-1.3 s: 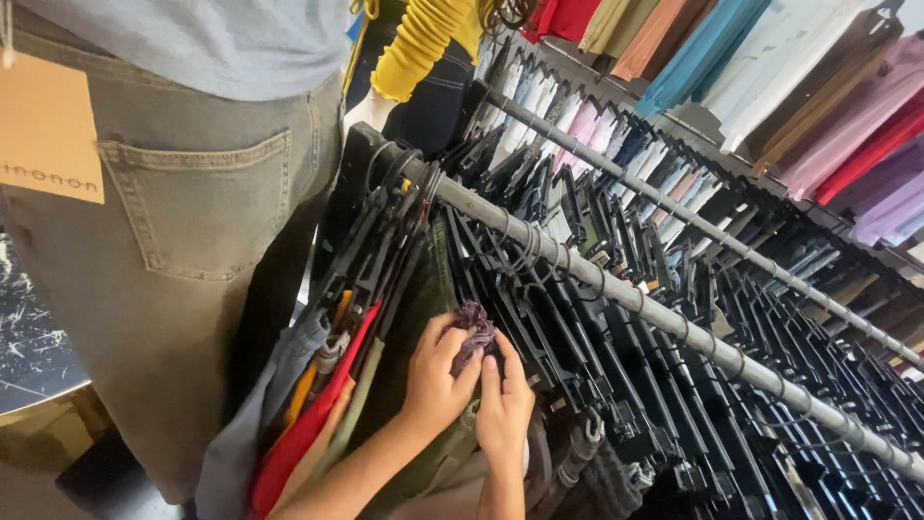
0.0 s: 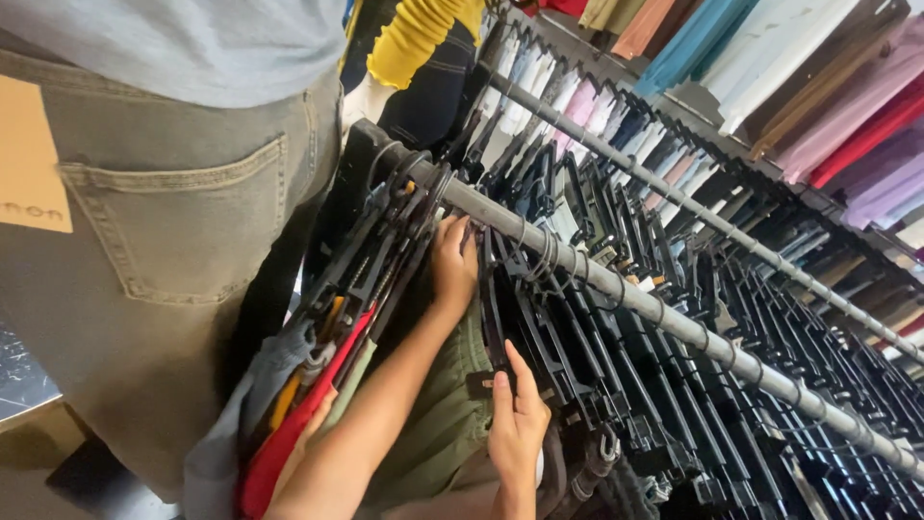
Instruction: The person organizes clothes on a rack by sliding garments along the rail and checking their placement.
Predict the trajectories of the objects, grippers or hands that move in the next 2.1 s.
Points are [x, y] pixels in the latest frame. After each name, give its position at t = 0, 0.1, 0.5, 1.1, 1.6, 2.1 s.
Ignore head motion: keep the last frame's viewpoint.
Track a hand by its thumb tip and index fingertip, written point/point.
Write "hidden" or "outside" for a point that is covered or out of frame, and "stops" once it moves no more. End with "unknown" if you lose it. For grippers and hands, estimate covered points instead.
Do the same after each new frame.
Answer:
dark purple crumpled cloth: [465, 241] [464, 235] [468, 237] [484, 298] [496, 320] [448, 413]
left hand: [468, 234]/[469, 220] [469, 234]/[469, 232] [469, 247]/[473, 226] [469, 312]/[485, 287] [484, 341]/[504, 315] [440, 411]/[455, 387]
right hand: [503, 378]/[510, 345] [501, 378]/[508, 345] [499, 381]/[508, 346] [506, 377]/[516, 345] [509, 375]/[517, 346] [443, 490]/[472, 451]

